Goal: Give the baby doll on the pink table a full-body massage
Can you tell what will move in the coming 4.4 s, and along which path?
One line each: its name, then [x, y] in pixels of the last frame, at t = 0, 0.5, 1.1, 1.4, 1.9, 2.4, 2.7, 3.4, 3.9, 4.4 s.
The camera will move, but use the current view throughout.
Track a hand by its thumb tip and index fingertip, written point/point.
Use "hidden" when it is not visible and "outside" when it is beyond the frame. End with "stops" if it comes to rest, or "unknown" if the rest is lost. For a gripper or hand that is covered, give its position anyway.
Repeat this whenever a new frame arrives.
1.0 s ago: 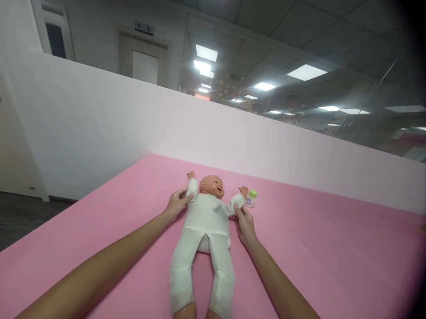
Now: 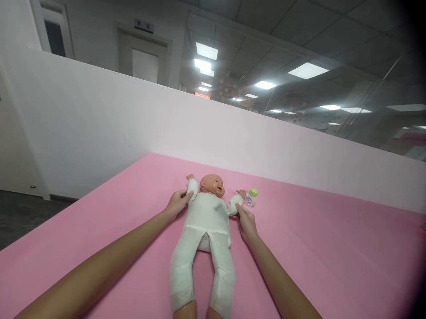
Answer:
left hand: [196, 192]/[193, 198] [197, 196]/[198, 191] [195, 190]/[193, 198] [193, 190]/[194, 196] [194, 191]/[193, 195] [196, 197]/[197, 194] [195, 193]/[197, 191] [196, 198]/[197, 194] [196, 194]/[195, 196] [197, 197]/[197, 193]
right hand: [235, 203]/[234, 211] [232, 207]/[232, 200] [233, 205]/[235, 203] [234, 204]/[234, 204] [234, 204]/[233, 208] [232, 207]/[232, 203] [235, 204]/[234, 207] [232, 209]/[233, 204] stops

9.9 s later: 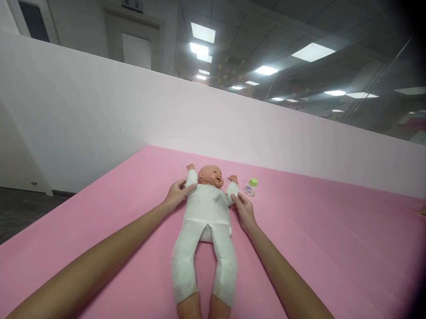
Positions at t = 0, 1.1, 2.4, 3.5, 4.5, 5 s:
right hand: [232, 195]/[231, 194] [231, 199]/[230, 194] [235, 194]/[241, 190] [234, 197]/[236, 193] stops

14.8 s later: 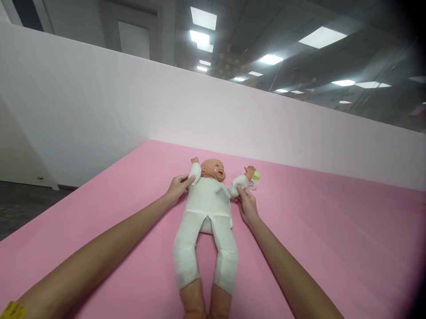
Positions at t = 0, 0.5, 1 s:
left hand: [196, 177]/[197, 180] [192, 175]/[187, 173] [185, 171]/[182, 170]
right hand: [237, 186]/[237, 191] [245, 185]/[244, 198] [244, 189]/[241, 187]

